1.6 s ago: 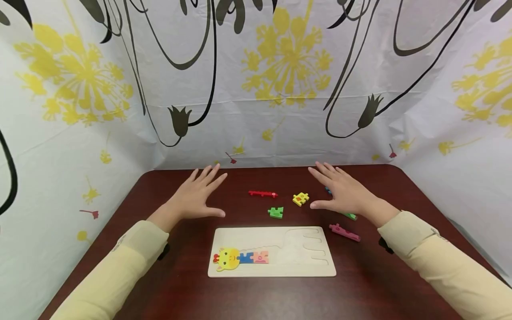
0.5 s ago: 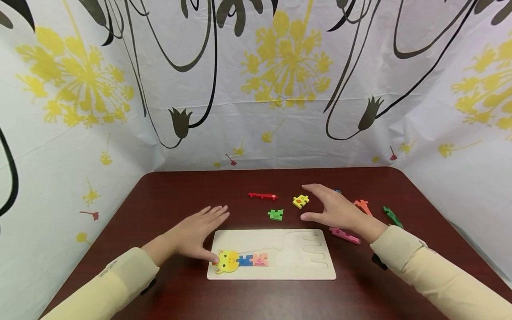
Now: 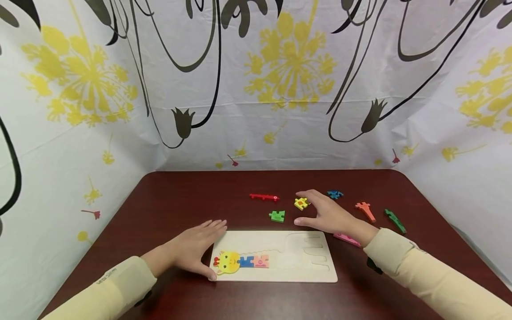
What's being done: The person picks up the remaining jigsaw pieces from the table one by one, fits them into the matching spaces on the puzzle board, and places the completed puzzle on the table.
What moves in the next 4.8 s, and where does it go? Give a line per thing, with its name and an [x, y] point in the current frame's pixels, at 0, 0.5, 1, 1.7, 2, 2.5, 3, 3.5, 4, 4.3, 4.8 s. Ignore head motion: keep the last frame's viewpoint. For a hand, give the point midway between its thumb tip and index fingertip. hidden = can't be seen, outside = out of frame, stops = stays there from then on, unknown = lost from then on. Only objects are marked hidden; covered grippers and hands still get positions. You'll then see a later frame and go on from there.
right hand: [300, 208] [293, 211] [290, 216] [287, 218] [287, 217] [286, 218] [286, 218] [286, 218] [288, 216] [289, 215] [291, 213]

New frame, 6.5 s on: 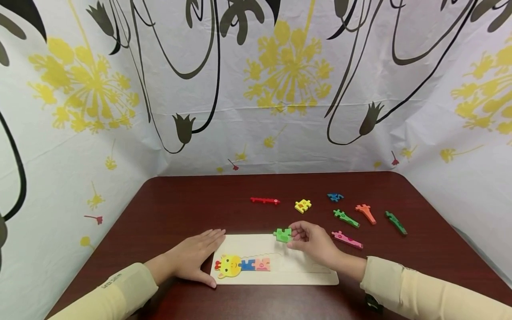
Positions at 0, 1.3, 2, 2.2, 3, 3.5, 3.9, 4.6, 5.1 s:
light green square jigsaw piece: [283, 236] [279, 258] [277, 261] stops
right hand: [292, 238] [288, 261] [286, 263] [286, 263] [286, 264] [285, 266] [286, 266] [285, 265] [286, 259]

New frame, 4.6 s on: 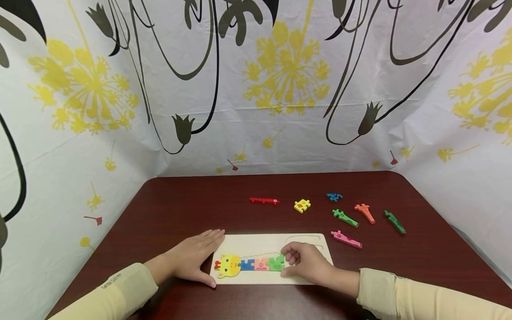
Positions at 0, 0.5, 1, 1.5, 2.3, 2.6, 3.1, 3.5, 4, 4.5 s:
right hand: [285, 265] [285, 258] [284, 235] [283, 215] [283, 197] [281, 197] [279, 197] [279, 199] [279, 203] [279, 204]

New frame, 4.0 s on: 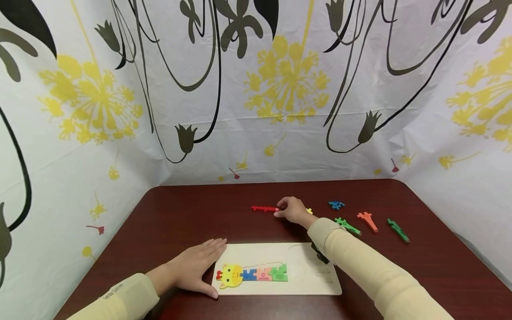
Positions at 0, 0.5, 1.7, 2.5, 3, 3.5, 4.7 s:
long red jigsaw piece: [266, 209] [266, 209] [268, 208] [268, 202] [266, 209] [266, 214] [268, 231]
right hand: [281, 210] [281, 211] [282, 210] [282, 205] [282, 210] [283, 216] [286, 233]

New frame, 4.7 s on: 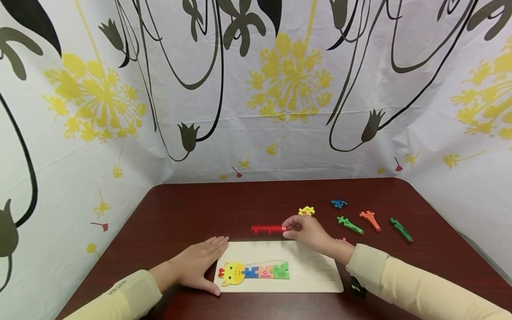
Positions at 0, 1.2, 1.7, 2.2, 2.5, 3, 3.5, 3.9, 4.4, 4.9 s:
long red jigsaw piece: [270, 229] [267, 251] [265, 256] [264, 259] [264, 260] stops
right hand: [288, 232] [285, 252] [282, 259] [282, 261] stops

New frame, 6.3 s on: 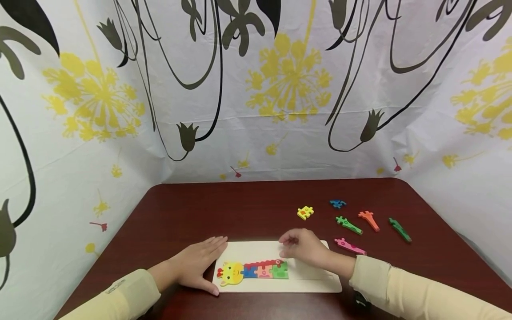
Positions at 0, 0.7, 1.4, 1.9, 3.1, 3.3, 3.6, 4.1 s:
right hand: [284, 249] [302, 221] [312, 213] stops

